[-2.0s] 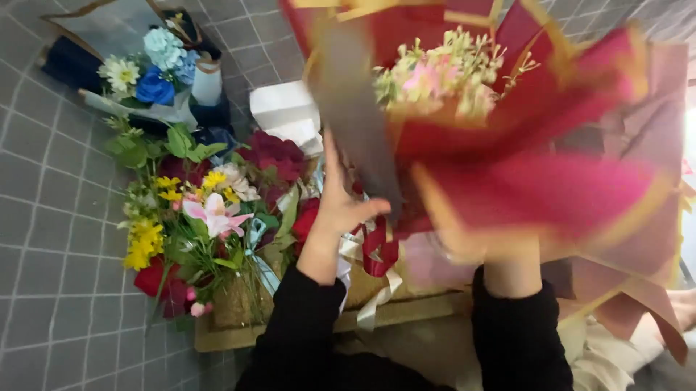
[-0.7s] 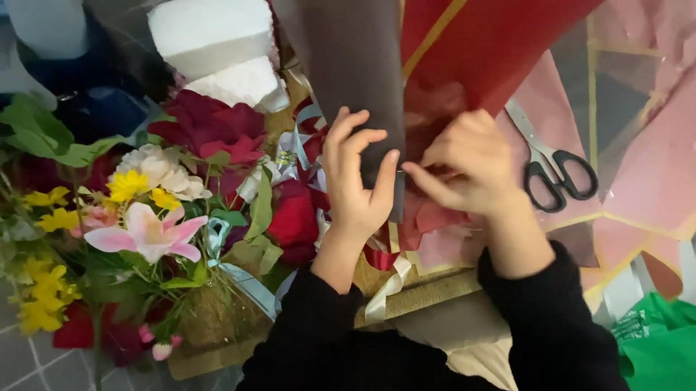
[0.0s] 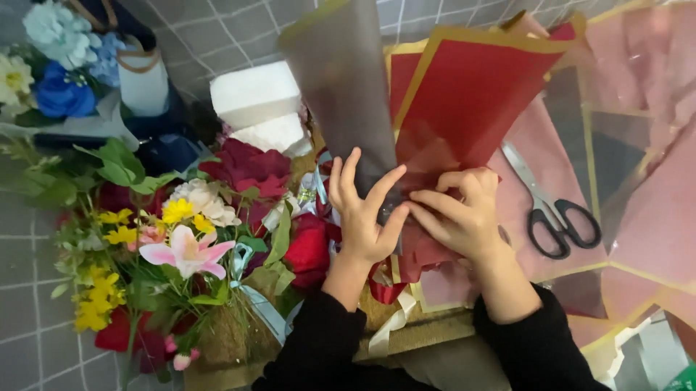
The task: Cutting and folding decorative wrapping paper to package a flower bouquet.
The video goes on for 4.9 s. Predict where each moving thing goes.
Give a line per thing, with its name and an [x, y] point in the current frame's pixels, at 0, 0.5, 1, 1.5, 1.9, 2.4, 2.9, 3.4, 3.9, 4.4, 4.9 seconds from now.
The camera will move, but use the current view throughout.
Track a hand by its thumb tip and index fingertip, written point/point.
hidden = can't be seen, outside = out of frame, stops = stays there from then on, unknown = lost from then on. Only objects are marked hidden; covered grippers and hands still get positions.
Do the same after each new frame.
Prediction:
bouquet wrapped in red gold-edged paper: [435, 130] [429, 116] [426, 119] [432, 118] [448, 132] stops
translucent gray gold-edged wrapping sheet: [598, 147] [598, 147] [598, 147] [598, 147] [594, 122] [570, 121] [577, 116] [584, 108] [577, 118] [614, 98] [594, 115]
pink gold-edged wrapping sheet: [527, 201] [527, 201] [527, 201] [527, 201] [527, 201] [529, 162] [524, 162] [525, 164] [527, 164] [562, 158] [543, 170]
black-handled scissors: [546, 204] [546, 204] [546, 204] [546, 204] [546, 204] [548, 187] [546, 193] [547, 195] [546, 194] [550, 195] [559, 196]
left hand: [410, 203]/[406, 170] [456, 227]/[464, 207] [431, 242]/[462, 209] [442, 238]/[461, 222] [568, 275]/[581, 270] [574, 239]/[584, 200] [574, 249]/[579, 215] [571, 254]/[574, 218] [573, 252]/[573, 215] [580, 249]/[577, 219] [583, 238]/[587, 196]
right hand: [420, 194]/[419, 201] [515, 39]/outside [466, 18]/[473, 24] [550, 18]/outside [621, 143]/[628, 134] [586, 146]/[594, 136] [582, 148]/[584, 146] [585, 144]/[588, 143] [583, 162]/[576, 163] [635, 157]/[620, 154] [602, 197]/[597, 177]

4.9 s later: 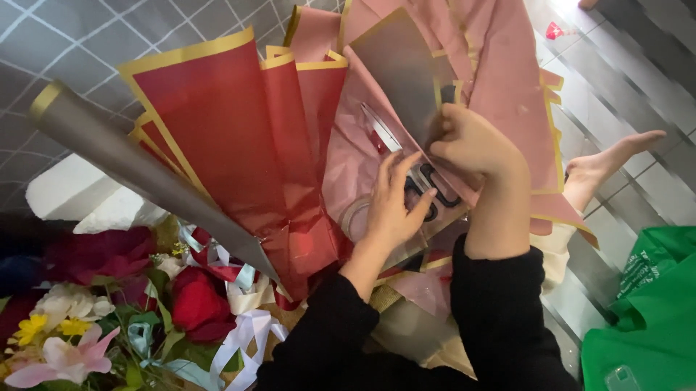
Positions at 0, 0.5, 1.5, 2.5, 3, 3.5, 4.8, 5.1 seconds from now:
translucent gray gold-edged wrapping sheet: [402, 76] [418, 86] [443, 92] [540, 101] [552, 116] [560, 127] [469, 175] [299, 194]
pink gold-edged wrapping sheet: [375, 147] [386, 156] [391, 159] [410, 154] [396, 148] [416, 147] [404, 57] [404, 57]
black-handled scissors: [405, 163] [415, 204] hidden hidden hidden hidden hidden [436, 212]
left hand: [436, 194]/[421, 155] [413, 190]/[407, 159] [403, 195]/[406, 194] [417, 199]/[408, 196] [418, 193]/[397, 191] [420, 199]/[391, 161] [363, 223]/[360, 173] [210, 266]/[157, 229]
right hand: [437, 150]/[431, 130] [461, 131]/[450, 118] [516, 90]/[514, 64] [690, 98]/[680, 74] unknown

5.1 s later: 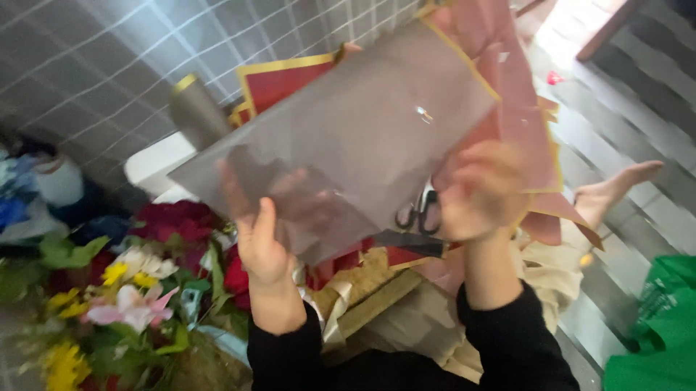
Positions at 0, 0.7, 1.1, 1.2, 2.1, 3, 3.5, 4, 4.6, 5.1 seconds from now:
translucent gray gold-edged wrapping sheet: [348, 147] [314, 140] [309, 114] [327, 121] [330, 156] [311, 163] [454, 21] [309, 76] [297, 86] [287, 86]
pink gold-edged wrapping sheet: [495, 109] [477, 125] [477, 126] [470, 124] [476, 82] [461, 85] stops
left hand: [272, 199]/[240, 164] [289, 208]/[238, 170] [287, 188]/[248, 164] [301, 186]/[252, 163] [311, 207]/[261, 172] [295, 203]/[251, 173] [413, 149]/[497, 78] [258, 140]/[198, 120] [328, 172]/[349, 180] [313, 173]/[339, 203]
right hand: [462, 165]/[475, 155] [392, 178]/[380, 172] [438, 164]/[445, 136] [435, 161]/[441, 132] [453, 130]/[452, 84] [393, 175]/[390, 169] [454, 129]/[462, 129] [363, 144]/[358, 150] [348, 147]/[344, 153] [327, 165]/[325, 165]

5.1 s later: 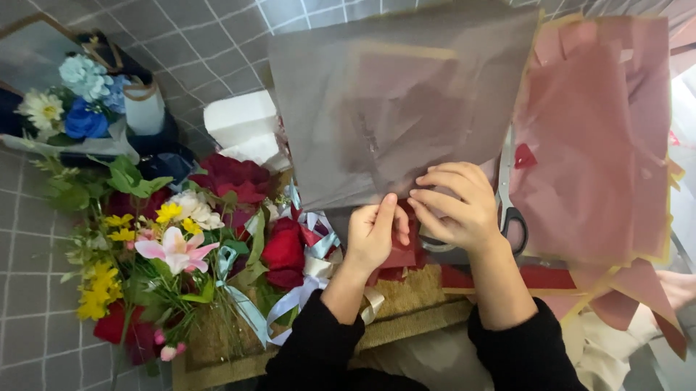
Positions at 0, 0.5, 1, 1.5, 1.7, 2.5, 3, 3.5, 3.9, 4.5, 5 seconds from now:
translucent gray gold-edged wrapping sheet: [397, 103] [376, 117] [371, 119] [372, 121] [373, 124] [353, 125] [375, 117] [369, 116] [380, 118] [362, 117] [379, 126]
left hand: [391, 195]/[408, 232] [368, 195]/[393, 231] [350, 204]/[364, 222] [346, 205]/[356, 222] [342, 204]/[355, 228] [391, 206]/[388, 192] [397, 214]/[394, 200] [396, 210]/[400, 205] [394, 212]/[396, 209] stops
right hand: [413, 194]/[412, 194] [477, 166]/[477, 177] [641, 145]/[657, 149] [565, 155]/[576, 134] [526, 156]/[524, 142] [499, 162]/[509, 169] [415, 192]/[415, 188] [416, 189]/[415, 195] [409, 191]/[411, 200] [403, 193]/[404, 201] [434, 177]/[434, 183]

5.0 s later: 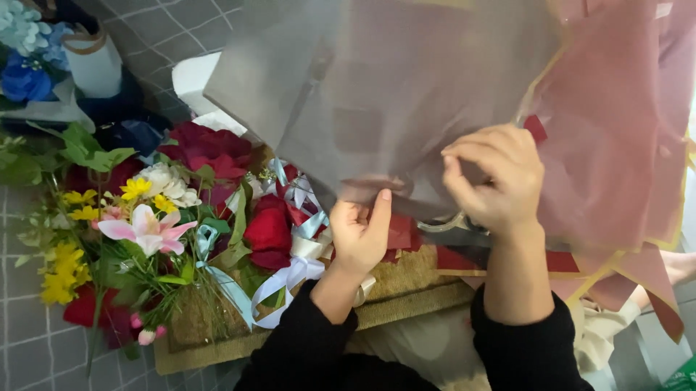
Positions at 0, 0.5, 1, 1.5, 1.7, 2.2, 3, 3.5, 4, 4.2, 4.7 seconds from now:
translucent gray gold-edged wrapping sheet: [381, 92] [365, 89] [377, 83] [393, 87] [403, 90] [395, 81] [396, 90] [364, 94] [322, 79] [324, 74] [321, 80]
left hand: [389, 194]/[392, 187] [391, 195]/[392, 187] [396, 195]/[396, 193] [390, 193]/[393, 185] [384, 195]/[383, 182] [367, 191]/[360, 174] [335, 182]/[319, 156] [433, 218]/[431, 202] [387, 187]/[416, 186] [385, 191]/[410, 189] [382, 184]/[403, 167]
right hand: [444, 154]/[444, 161] [412, 179]/[414, 180] [416, 176]/[419, 184] [448, 165]/[444, 164] [501, 153]/[498, 147] [640, 144]/[654, 135] [538, 141]/[540, 133] [467, 171]/[465, 176] [412, 184]/[411, 186] [408, 182]/[408, 186] [570, 121]/[574, 125]

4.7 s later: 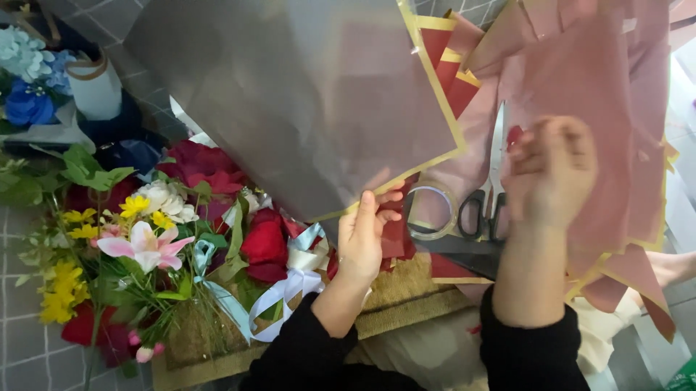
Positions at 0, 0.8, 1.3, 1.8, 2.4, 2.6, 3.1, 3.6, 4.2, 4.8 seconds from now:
translucent gray gold-edged wrapping sheet: [304, 98] [315, 88] [313, 96] [302, 113] [297, 123] [296, 125] [296, 127] [298, 126] [290, 116] [276, 101]
left hand: [368, 195]/[388, 178] [375, 194]/[404, 186] [371, 196]/[402, 191] [395, 203]/[402, 196] [383, 202]/[383, 196] [385, 202]/[384, 193] [387, 199]/[387, 199] [389, 205]/[402, 242] [415, 210]/[389, 222] [364, 199]/[370, 218]
right hand: [541, 129]/[545, 132] [522, 137]/[531, 150] [451, 163]/[440, 162] [419, 178]/[413, 186] [451, 189]/[454, 174] [430, 206]/[427, 191] [401, 204]/[437, 221] [407, 198]/[428, 214] [403, 200]/[400, 207] [405, 194]/[404, 194]

